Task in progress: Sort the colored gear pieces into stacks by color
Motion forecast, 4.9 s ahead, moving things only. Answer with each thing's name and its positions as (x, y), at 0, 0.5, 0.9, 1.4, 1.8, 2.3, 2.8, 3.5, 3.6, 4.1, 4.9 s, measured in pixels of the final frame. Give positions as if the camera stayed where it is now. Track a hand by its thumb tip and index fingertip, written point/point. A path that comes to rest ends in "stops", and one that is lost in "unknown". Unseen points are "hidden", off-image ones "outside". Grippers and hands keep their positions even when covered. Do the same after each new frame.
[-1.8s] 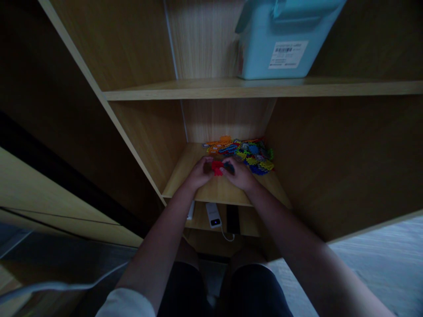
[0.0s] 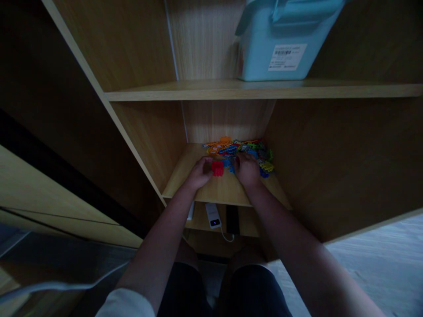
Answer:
red gear piece: (239, 159) (237, 160) (238, 160) (226, 158) (215, 163) stops
right hand: (238, 161)/(237, 156) (236, 163)/(241, 163) (236, 163)/(242, 161) (224, 165)/(227, 156) (217, 172)/(215, 167) (221, 169)/(218, 165) (224, 167)/(225, 161) (222, 170)/(223, 163) (222, 170)/(223, 163) (223, 168)/(224, 162) (251, 157)/(254, 153)

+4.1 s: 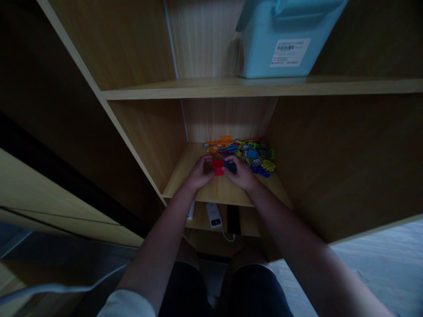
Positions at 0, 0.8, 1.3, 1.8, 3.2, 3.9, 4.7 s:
right hand: (223, 168)/(224, 161) (252, 156)/(255, 152) (246, 157)/(245, 154) (250, 157)/(254, 156) (224, 167)/(220, 167) (224, 167)/(222, 163) (223, 168)/(224, 160)

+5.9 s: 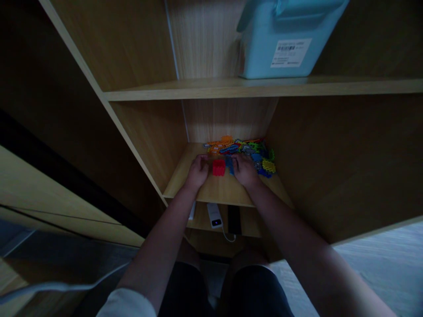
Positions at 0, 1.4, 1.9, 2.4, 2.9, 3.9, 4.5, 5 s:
red gear piece: hidden hidden (230, 150) (216, 149) (214, 157) (222, 160) (219, 164) (219, 164)
left hand: (206, 165)/(208, 159) (205, 165)/(208, 160) (205, 165)/(207, 159) (209, 163)/(212, 150) (212, 163)/(214, 159) (213, 165)/(210, 155) (218, 169)/(213, 157) (215, 169)/(212, 157)
right hand: (233, 160)/(229, 158) (227, 164)/(224, 156) (234, 159)/(228, 149) (227, 166)/(217, 154) (221, 166)/(218, 160) (228, 162)/(228, 157) (224, 167)/(223, 161) (223, 168)/(222, 162)

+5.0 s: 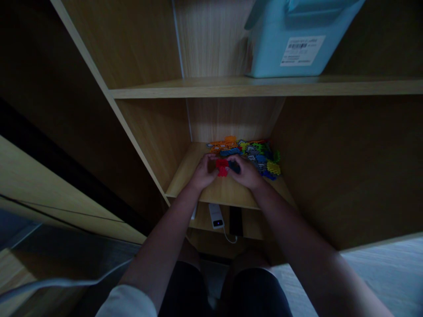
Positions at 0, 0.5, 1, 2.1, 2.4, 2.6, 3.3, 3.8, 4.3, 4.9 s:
left hand: (218, 169)/(216, 156) (218, 169)/(215, 156) (214, 169)/(215, 157) (215, 168)/(215, 157) (214, 168)/(215, 157) (214, 168)/(215, 157) (214, 168)/(215, 158) (214, 169)/(215, 158) (214, 169)/(216, 158) (199, 158)/(202, 156)
right hand: (227, 168)/(226, 162) (227, 169)/(226, 161) (238, 159)/(237, 159) (236, 161)/(234, 159) (239, 159)/(237, 158) (245, 156)/(246, 149) (233, 161)/(232, 157) (229, 161)/(229, 154) (231, 160)/(233, 157) (235, 158)/(237, 157)

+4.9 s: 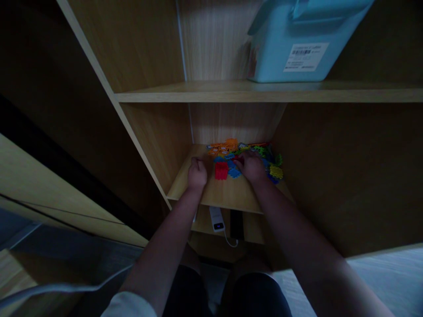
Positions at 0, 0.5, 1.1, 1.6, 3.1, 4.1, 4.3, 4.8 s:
red gear piece: (238, 159) (236, 160) (239, 161) (234, 159) (223, 166) stops
left hand: (201, 161)/(204, 159) (205, 162)/(208, 160) (207, 162)/(209, 161) (212, 164)/(217, 157) (222, 172)/(217, 157) stops
right hand: (236, 161)/(239, 159) (235, 163)/(238, 161) (241, 165)/(242, 160) (231, 166)/(234, 162) (229, 168)/(231, 163) (226, 170)/(228, 164) (226, 171)/(228, 165) (239, 163)/(237, 164)

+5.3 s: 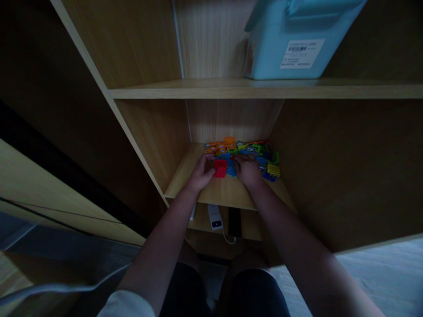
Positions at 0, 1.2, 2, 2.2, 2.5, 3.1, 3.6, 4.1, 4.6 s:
red gear piece: hidden (237, 157) (238, 156) (238, 156) (237, 155) (235, 154) (234, 155) (233, 156) (222, 162)

